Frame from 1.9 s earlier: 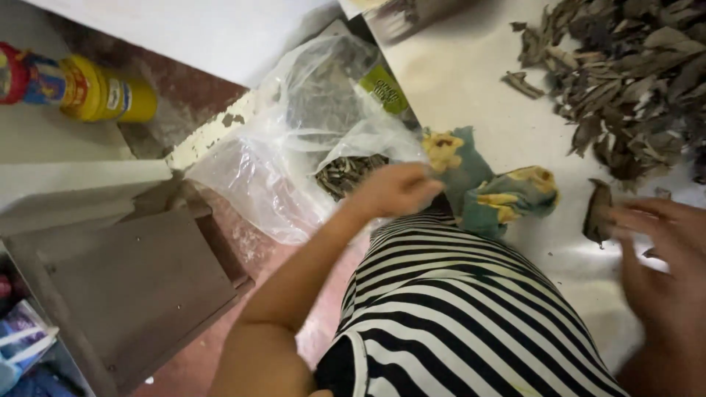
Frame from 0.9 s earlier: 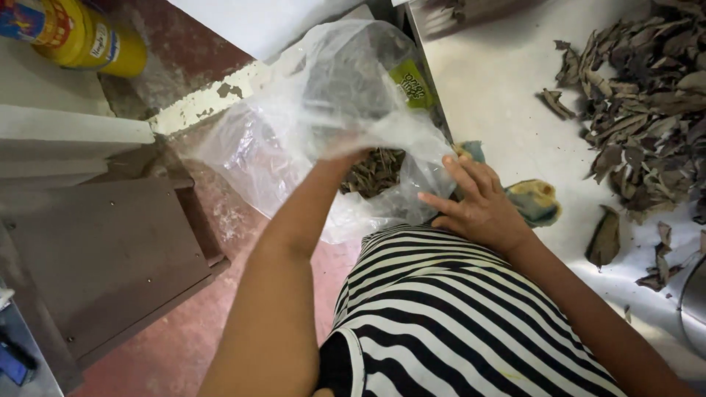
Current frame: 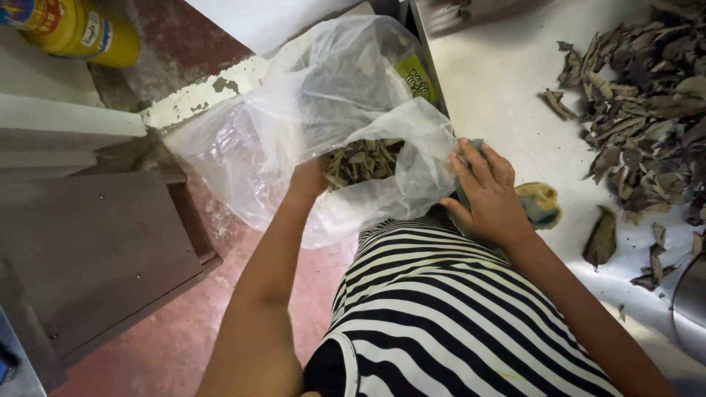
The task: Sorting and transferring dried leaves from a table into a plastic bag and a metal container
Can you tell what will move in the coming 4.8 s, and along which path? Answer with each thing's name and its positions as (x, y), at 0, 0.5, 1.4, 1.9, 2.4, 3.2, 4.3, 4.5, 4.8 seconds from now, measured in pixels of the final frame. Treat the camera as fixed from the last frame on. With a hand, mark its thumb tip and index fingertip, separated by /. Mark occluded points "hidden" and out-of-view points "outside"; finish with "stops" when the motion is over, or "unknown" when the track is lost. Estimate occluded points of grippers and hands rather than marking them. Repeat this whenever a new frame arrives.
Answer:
left hand: (331, 185)/(323, 163) (356, 187)/(356, 182) (373, 197)/(370, 178) (375, 175)/(377, 158) (327, 169)/(321, 165) (334, 169)/(334, 167) (373, 167)/(378, 159) (371, 166)/(376, 153) (368, 165)/(371, 147)
right hand: (439, 202)/(451, 157) (439, 202)/(451, 157) (440, 197)/(455, 150) (441, 195)/(451, 150) (446, 194)/(454, 153) (449, 194)/(453, 157) (450, 191)/(451, 159) stops

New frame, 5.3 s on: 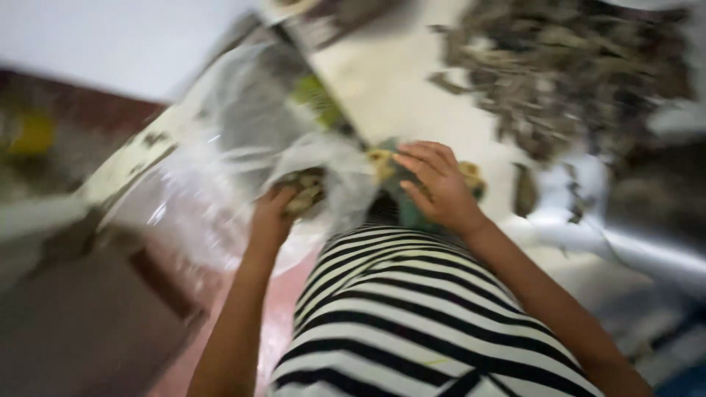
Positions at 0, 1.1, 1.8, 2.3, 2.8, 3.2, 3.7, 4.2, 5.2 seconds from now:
green and yellow cloth: (410, 185) (451, 182) (550, 209) (563, 225) (528, 221) (525, 231) (460, 194) (438, 189) (433, 185)
handful of dried leaves: (302, 194) (483, 150) stops
long dried leaf: hidden (520, 173) (549, 189) (587, 190) (533, 179) (511, 183) (487, 188) (483, 196) (488, 194)
left hand: (306, 209)/(303, 187) (453, 216)/(467, 186) (497, 196)/(484, 198) (499, 235)/(481, 223) (478, 196)/(468, 205) (494, 181)/(506, 188) (466, 213)/(469, 203) (460, 211)/(461, 215) (466, 206)/(473, 201)
right hand: (402, 180)/(396, 156) (511, 182)/(523, 165) (545, 218)/(553, 207) (542, 192)/(538, 186) (499, 195)/(491, 197) (476, 215)/(470, 212) (486, 206)/(489, 206) (489, 216)/(495, 213) (489, 209)/(505, 204)

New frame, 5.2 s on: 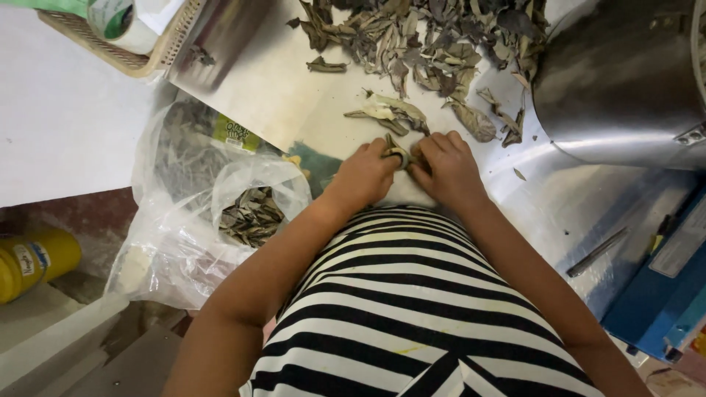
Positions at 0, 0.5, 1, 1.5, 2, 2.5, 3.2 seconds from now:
green and yellow cloth: (322, 168) (319, 167) (319, 167) (321, 170) (325, 173) (329, 174) (344, 167)
long dried leaf: (402, 152) (407, 159) (410, 160) (416, 163) (424, 164) (429, 172) (414, 160)
left hand: (392, 171)/(398, 164) (391, 175)/(397, 165) (391, 173)/(395, 165) (398, 177)/(401, 169) (407, 173)/(407, 173) (415, 187)/(418, 191) (354, 156)/(351, 151)
right hand: (410, 166)/(419, 155) (415, 152)/(415, 156) (419, 170)/(421, 157) (418, 173)/(422, 158) (427, 167)/(420, 162) (431, 168)/(422, 167) (411, 184)/(418, 150)

